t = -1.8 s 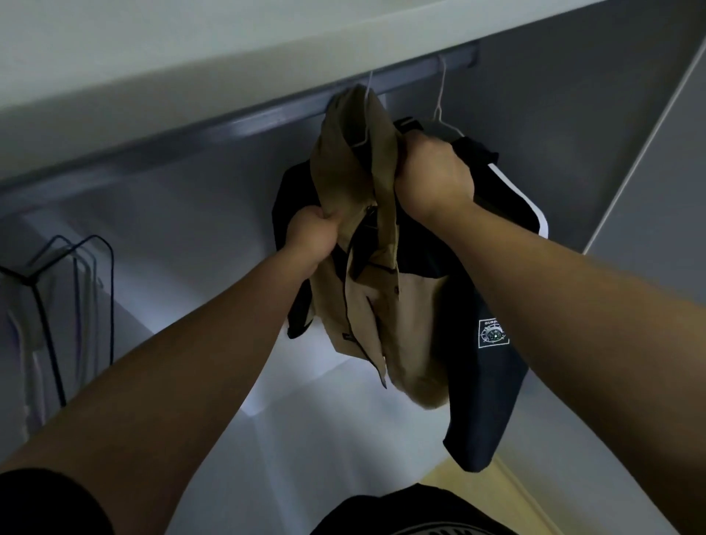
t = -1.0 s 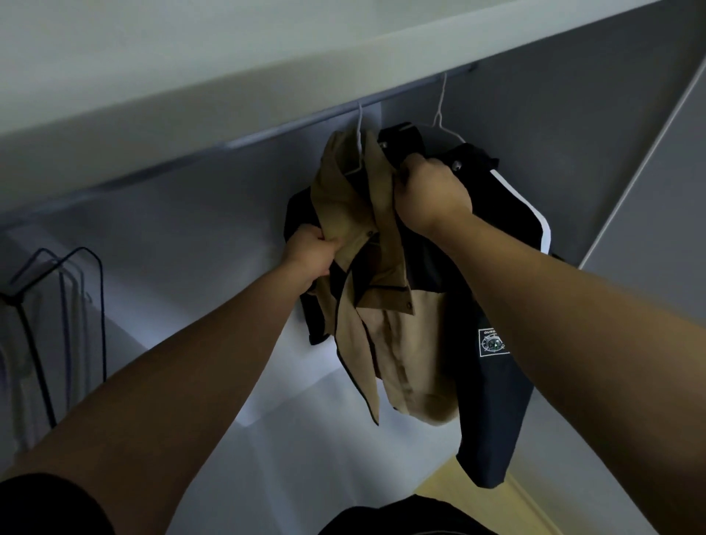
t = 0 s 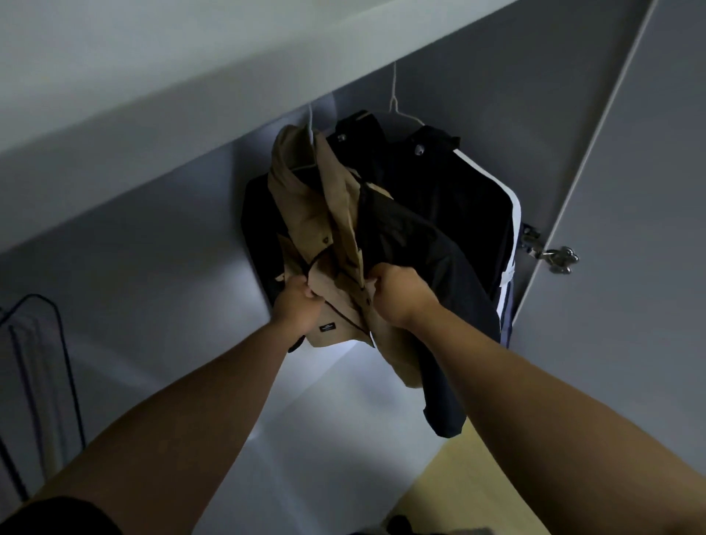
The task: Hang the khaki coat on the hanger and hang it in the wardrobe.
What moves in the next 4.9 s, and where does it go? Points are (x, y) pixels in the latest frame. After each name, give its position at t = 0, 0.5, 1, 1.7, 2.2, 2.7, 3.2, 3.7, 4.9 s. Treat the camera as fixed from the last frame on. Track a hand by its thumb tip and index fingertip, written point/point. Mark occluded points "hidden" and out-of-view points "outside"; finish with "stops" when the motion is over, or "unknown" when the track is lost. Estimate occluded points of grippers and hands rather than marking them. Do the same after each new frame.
khaki and black coat: (359, 265) (370, 268) (386, 289) (384, 293) (387, 300) (386, 307) (392, 303) (388, 306) (386, 299)
left hand: (321, 298)/(313, 286) (349, 363)/(351, 357) (369, 371)/(369, 367) (388, 385)/(383, 384) (384, 409)/(382, 404) (381, 370)/(377, 377) (391, 358)/(377, 377) (390, 358)/(379, 377) (391, 372)/(383, 385)
right hand: (375, 281)/(369, 281) (406, 356)/(399, 343) (395, 369)/(395, 370) (389, 386)/(391, 383) (383, 386)/(382, 393) (385, 389)/(385, 397) (385, 409)/(383, 407) (384, 418)/(380, 415) (395, 418)/(391, 410)

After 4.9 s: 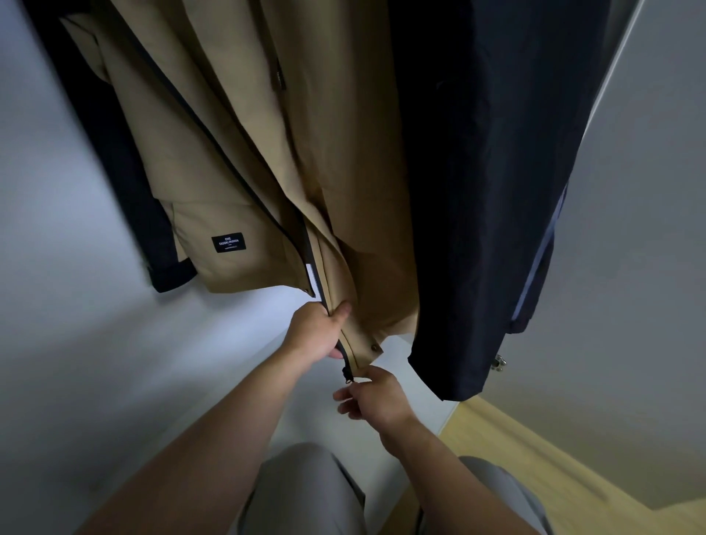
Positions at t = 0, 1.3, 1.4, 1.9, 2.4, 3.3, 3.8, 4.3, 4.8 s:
khaki and black coat: (336, 160) (342, 162) (343, 160) (355, 178) (331, 185) (325, 176) stops
left hand: (346, 301)/(333, 326) (301, 289)/(311, 308) (304, 289)/(310, 298) (319, 348)/(309, 343) (318, 352)/(318, 346) (329, 345)/(331, 349) (326, 346)/(324, 348) (329, 352)/(324, 348) (326, 350)/(319, 364)
right hand: (355, 388)/(346, 376) (362, 346)/(353, 355) (366, 346)/(357, 356) (365, 352)/(360, 360) (337, 361)/(334, 367) (332, 365)/(327, 370) (335, 366)/(330, 374) (335, 363)/(329, 369) (334, 357)/(332, 363)

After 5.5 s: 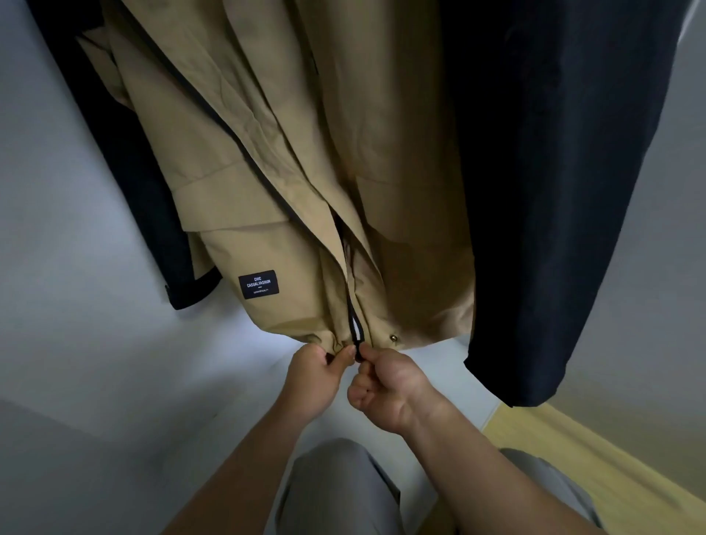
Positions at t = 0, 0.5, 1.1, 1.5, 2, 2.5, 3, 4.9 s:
khaki and black coat: (364, 165) (370, 164) (372, 164) (370, 162) (365, 144) (347, 115) (343, 99) (336, 88)
left hand: (351, 347)/(343, 363) (336, 355)/(339, 350) (338, 347)/(336, 356) (339, 340)/(332, 332) (332, 324)/(316, 336) (326, 270)/(326, 282) (327, 268)/(323, 280) (307, 278)/(300, 263)
right hand: (361, 349)/(357, 355) (358, 345)/(361, 350) (354, 317)/(343, 334) (344, 324)/(341, 338) (331, 266)/(329, 277) (332, 265)/(330, 280) (316, 225)/(327, 259) (286, 250)/(275, 241)

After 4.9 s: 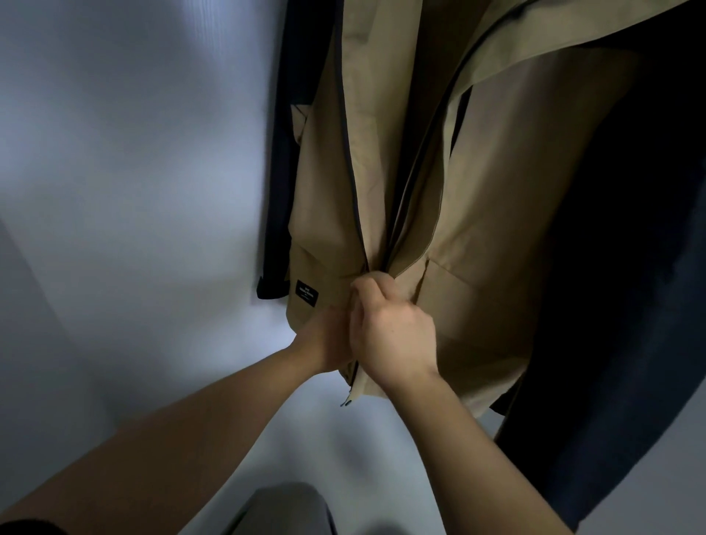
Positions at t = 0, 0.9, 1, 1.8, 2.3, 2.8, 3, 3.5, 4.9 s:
khaki and black coat: (458, 193) (458, 190) (457, 188) (471, 171) (501, 141) (511, 142) (510, 145) (516, 141) (493, 102)
left hand: (361, 327)/(355, 310) (369, 326)/(350, 336) (369, 309)/(355, 320) (397, 254)/(380, 264) (407, 237)/(390, 255) (416, 221)/(386, 242) (453, 130)/(427, 162) (474, 96)/(435, 150) outside
right hand: (365, 301)/(358, 289) (370, 290)/(371, 296) (369, 292)/(371, 301) (416, 204)/(409, 233) (479, 86)/(464, 125) outside/(502, 21) outside/(497, 30) outside outside

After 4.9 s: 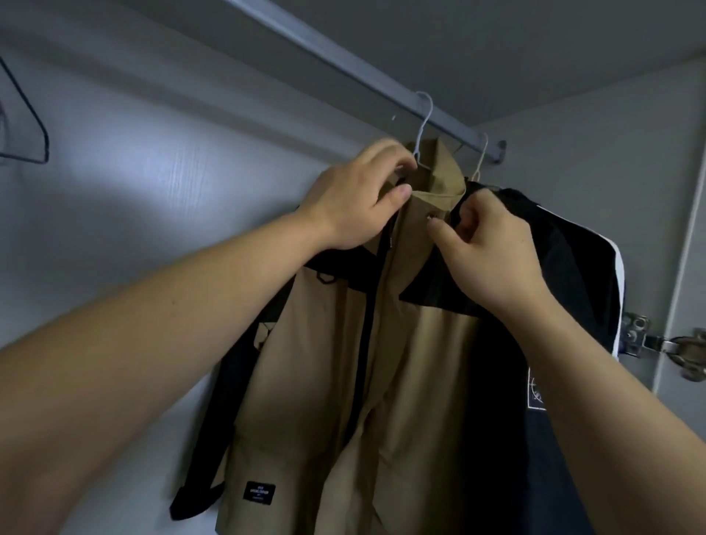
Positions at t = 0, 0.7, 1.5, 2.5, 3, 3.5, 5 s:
khaki and black coat: (397, 359) (397, 347) (396, 339) (404, 364) (400, 358) (395, 399) (391, 400)
left hand: (407, 183)/(408, 164) (407, 203)/(400, 203) (390, 206)/(387, 202) (342, 367)/(328, 337) outside outside outside
right hand: (436, 219)/(460, 232) (397, 210)/(417, 209) (402, 204)/(418, 208) (357, 414)/(368, 400) outside outside outside

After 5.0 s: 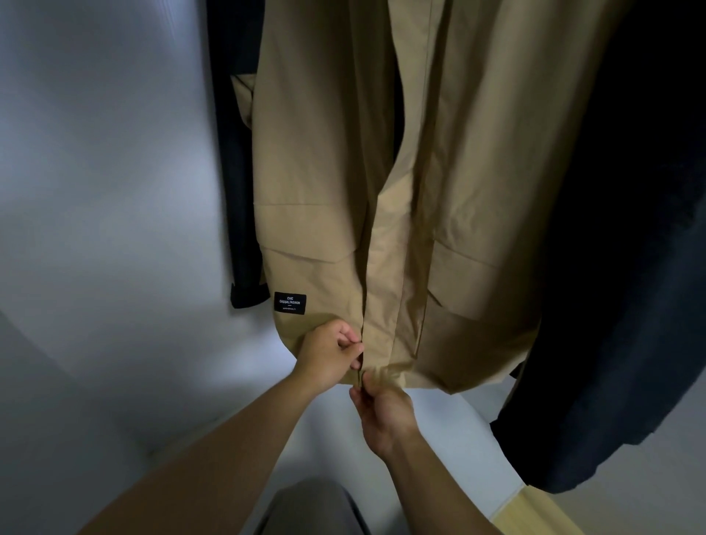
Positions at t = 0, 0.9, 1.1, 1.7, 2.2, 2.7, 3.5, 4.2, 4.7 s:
khaki and black coat: (441, 176) (488, 78) (489, 79) (502, 50) (502, 20) (518, 17) (511, 31) (480, 3) (465, 3)
left hand: (360, 347)/(354, 345) (414, 62)/(372, 58) outside outside unknown
right hand: (362, 378)/(358, 369) (452, 87)/(450, 74) outside outside outside outside outside outside outside

